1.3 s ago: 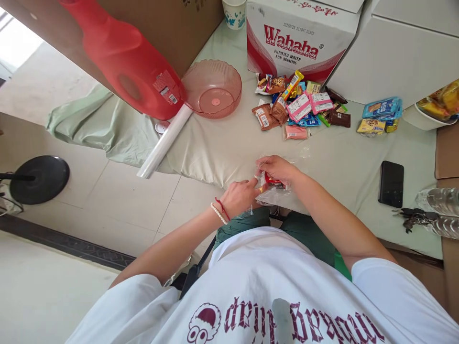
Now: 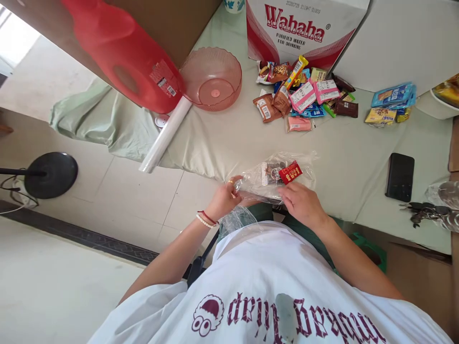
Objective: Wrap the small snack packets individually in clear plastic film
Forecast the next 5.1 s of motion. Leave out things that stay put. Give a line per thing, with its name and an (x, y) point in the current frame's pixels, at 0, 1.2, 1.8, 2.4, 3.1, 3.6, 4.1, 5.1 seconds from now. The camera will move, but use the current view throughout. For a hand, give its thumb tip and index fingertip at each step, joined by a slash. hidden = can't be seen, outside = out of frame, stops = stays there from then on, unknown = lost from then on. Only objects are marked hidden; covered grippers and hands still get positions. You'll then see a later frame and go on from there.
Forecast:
red snack packet: (290, 173) (290, 173) (280, 174) (274, 166) stops
clear plastic film sheet: (276, 178) (275, 174) (270, 173) (273, 172) (273, 173) (272, 170) (272, 166) (273, 166)
left hand: (240, 196)/(243, 179) (227, 196)/(243, 174) (227, 194)/(242, 175) (228, 194)/(242, 178) (235, 183)/(239, 180) (237, 162)/(236, 170) (235, 158)/(235, 168) (238, 156)/(239, 162)
right hand: (283, 194)/(277, 194) (274, 138)/(267, 134) (277, 181)/(272, 165) (306, 190)/(303, 192) (307, 194)/(306, 193) (303, 176)/(304, 179) (295, 184)/(295, 180) (301, 156)/(300, 155)

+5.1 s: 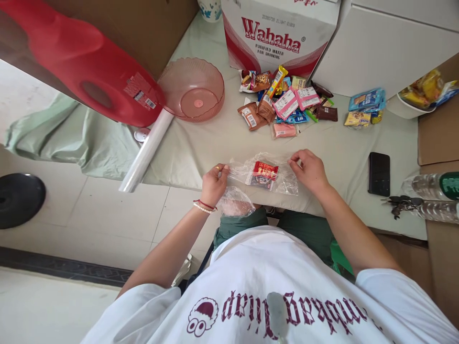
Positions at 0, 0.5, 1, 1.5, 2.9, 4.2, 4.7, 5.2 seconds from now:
dark gray and white snack packet: (261, 180) (261, 180) (261, 180) (261, 179) hidden (269, 170) stops
left hand: (227, 167)/(229, 173) (227, 164)/(230, 167) (228, 160)/(232, 168) (230, 159)/(233, 168) (257, 187)/(261, 180) (257, 187)/(260, 183) (258, 185)/(263, 181) (259, 185)/(263, 181)
right hand: (289, 162)/(288, 161) (249, 150)/(247, 153) (264, 143)/(262, 146) (264, 173)/(264, 173) (264, 170)/(266, 172) (251, 152)/(250, 153) (256, 153)/(258, 154) (267, 163)/(263, 158)

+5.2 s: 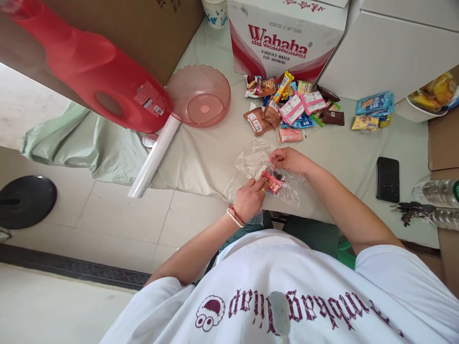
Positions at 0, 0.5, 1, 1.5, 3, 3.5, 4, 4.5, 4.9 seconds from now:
left hand: (264, 190)/(269, 185) (265, 190)/(270, 186) (265, 188)/(266, 188) (267, 185)/(267, 185) (261, 176)/(263, 171) (269, 179)/(266, 169) (254, 170)/(256, 166) (263, 188)/(273, 182) (268, 186)/(276, 176)
right hand: (273, 168)/(269, 163) (272, 171)/(270, 166) (277, 171)/(274, 163) (278, 178)/(275, 168) (284, 173)/(281, 176) (303, 180)/(303, 181) (283, 181)/(277, 175) (282, 178)/(278, 175) (284, 151)/(282, 146)

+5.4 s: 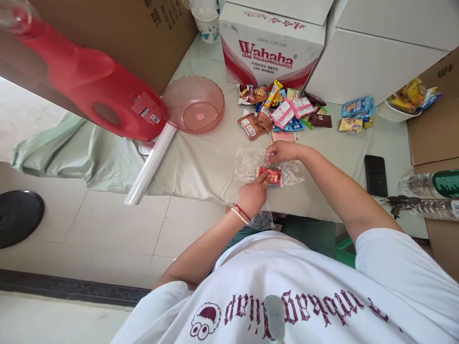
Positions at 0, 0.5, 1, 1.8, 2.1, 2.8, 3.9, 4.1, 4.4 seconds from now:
red snack packet: (270, 176) (271, 178) (271, 178) (272, 179) (269, 176) (254, 174) hidden hidden hidden
clear plastic film sheet: (268, 171) (263, 175) (255, 183) (272, 184) (271, 177) (254, 174) (326, 112) (338, 102) (340, 108)
left hand: (263, 187)/(270, 178) (263, 187)/(271, 178) (234, 166)/(236, 169) (269, 180)/(268, 177) (273, 187)/(275, 175) (264, 201)/(265, 186) (233, 182)/(233, 183) stops

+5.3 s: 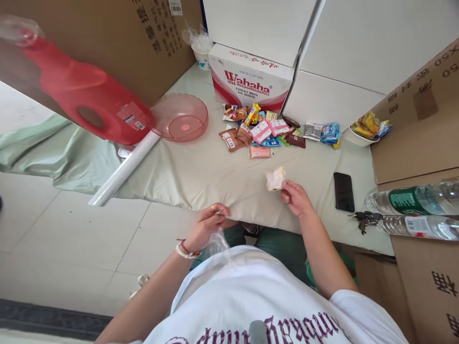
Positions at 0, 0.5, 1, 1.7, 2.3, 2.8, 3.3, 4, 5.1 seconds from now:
yellow snack packet with dark stripe: (275, 179) (268, 199) (254, 197) (250, 189) (245, 189) stops
clear plastic film sheet: (275, 179) (260, 198) (245, 195) (245, 190) (240, 199) (245, 198) (249, 195) stops
left hand: (227, 215)/(228, 216) (248, 192)/(245, 195) (234, 193)/(232, 191) (236, 194)/(241, 183) (229, 210)/(234, 211) (225, 195)/(225, 180) (212, 195)/(222, 185) (220, 186)/(223, 175) (218, 185)/(222, 175)
right hand: (283, 181)/(282, 185) (277, 194)/(276, 196) (258, 195)/(258, 196) (263, 194)/(260, 187) (248, 194)/(247, 193) (258, 176)/(259, 174) (273, 157)/(269, 152) (270, 138)/(270, 130) (274, 133)/(274, 134)

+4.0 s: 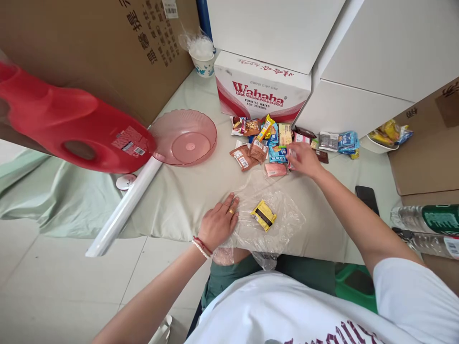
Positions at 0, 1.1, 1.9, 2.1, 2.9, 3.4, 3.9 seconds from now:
clear plastic film sheet: (268, 222) (268, 222) (268, 222) (268, 222) (261, 214) (257, 210) (259, 211)
left hand: (237, 213)/(239, 199) (235, 213)/(237, 200) (235, 212)/(239, 199) (235, 212)/(238, 200) (233, 223)/(235, 211) (222, 228)/(222, 222) (220, 221)/(224, 215)
right hand: (287, 155)/(285, 145) (289, 147)/(287, 147) (272, 156)/(269, 148) (254, 173)/(246, 166) (306, 185)/(300, 183) (289, 181)/(287, 170) (298, 161)/(292, 159)

